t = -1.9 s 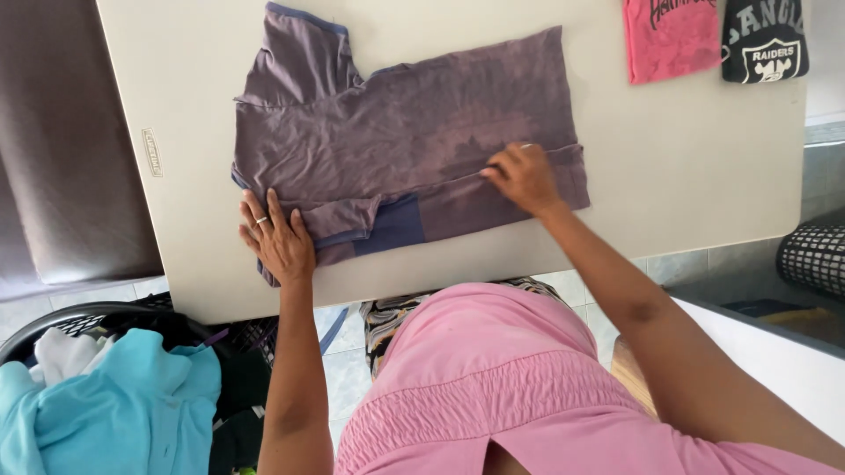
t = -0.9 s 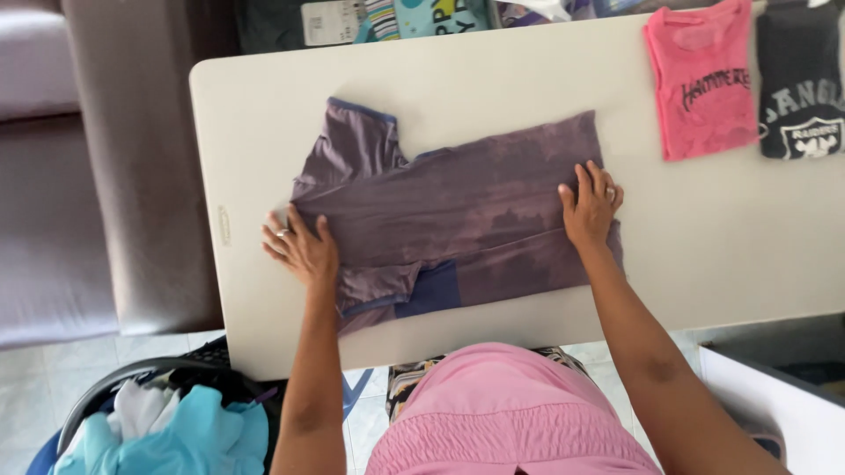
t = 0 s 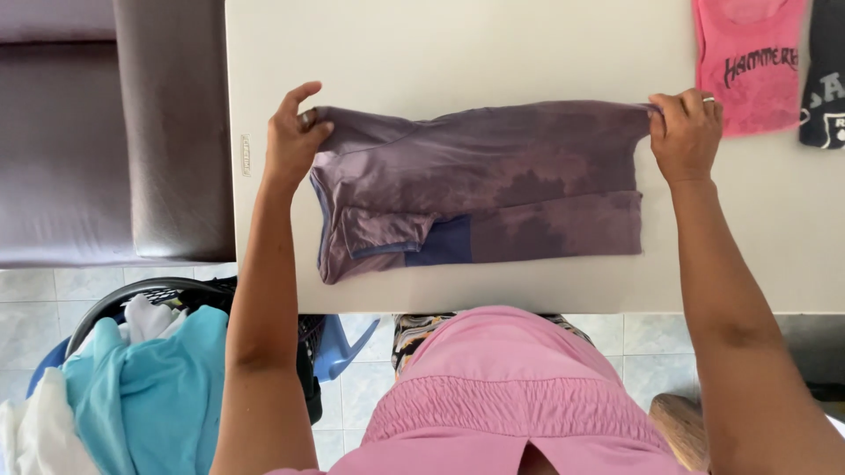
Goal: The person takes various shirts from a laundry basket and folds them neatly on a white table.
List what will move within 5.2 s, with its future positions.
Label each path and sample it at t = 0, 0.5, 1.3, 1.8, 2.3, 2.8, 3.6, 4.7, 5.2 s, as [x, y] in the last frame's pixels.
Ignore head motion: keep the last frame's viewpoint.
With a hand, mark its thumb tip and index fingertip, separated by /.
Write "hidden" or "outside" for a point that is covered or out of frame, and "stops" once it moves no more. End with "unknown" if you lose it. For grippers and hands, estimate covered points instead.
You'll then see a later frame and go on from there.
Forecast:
purple and blue T-shirt: [475, 187] [483, 208] [481, 215] [478, 209] [482, 209] [484, 203] [483, 206] [475, 203] [490, 201]
left hand: [331, 126]/[321, 92] [335, 220]/[340, 200] [332, 173]/[329, 194] [321, 160]/[311, 171] [350, 187]/[344, 179] [369, 225]/[354, 213] [342, 191]/[332, 170] [395, 189]/[371, 160] [447, 209]/[433, 171]
right hand: [657, 116]/[658, 108] [655, 163]/[650, 161] [599, 185]/[618, 166] [601, 181]/[625, 161] [580, 169]/[596, 156] [412, 201]/[423, 191] [430, 199]/[436, 177] [645, 199]/[644, 201] [643, 188]/[668, 184]

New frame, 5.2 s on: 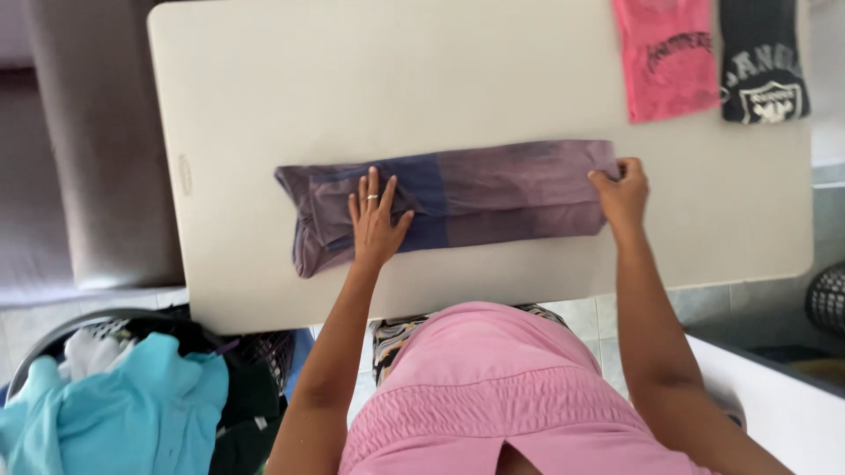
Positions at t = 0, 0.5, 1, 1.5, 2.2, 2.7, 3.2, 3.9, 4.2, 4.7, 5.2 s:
purple and blue T-shirt: [446, 198] [383, 211] [373, 209] [372, 208] [370, 208] [372, 208] [364, 202] [380, 211] [409, 199] [431, 204] [428, 212]
left hand: [405, 210]/[386, 174] [336, 195]/[355, 191] [312, 211]/[305, 198] [310, 220]/[288, 198] [379, 212]/[350, 182] [347, 214]/[304, 196] [395, 197]/[374, 168] [339, 161]/[357, 162] [308, 137]/[352, 124] [367, 161]/[359, 163] [373, 186]/[364, 185]
right hand: [592, 170]/[614, 164] [398, 224]/[399, 192] [463, 191]/[468, 171] [429, 179]/[437, 158] [402, 183]/[410, 167] [429, 178]/[459, 143] [444, 232]/[446, 223] [402, 260]/[401, 255] [448, 279]/[446, 276] [490, 241]/[504, 236] [482, 250]/[497, 248]

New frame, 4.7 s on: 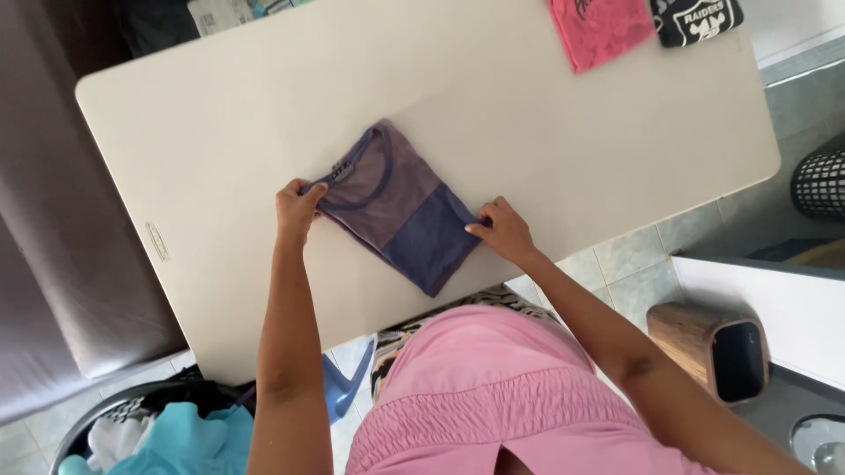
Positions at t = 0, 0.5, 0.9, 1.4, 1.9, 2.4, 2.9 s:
purple and blue T-shirt: [400, 207] [401, 215] [466, 164] outside [559, 12] stops
left hand: [325, 184]/[320, 188] [339, 205]/[331, 206] [407, 132]/[404, 118] outside outside outside outside
right hand: [468, 226]/[481, 217] [465, 236]/[480, 229] [523, 195]/[535, 189] [630, 56]/[640, 56] [609, 63]/[618, 63] [606, 60]/[620, 56] [598, 62]/[615, 56]

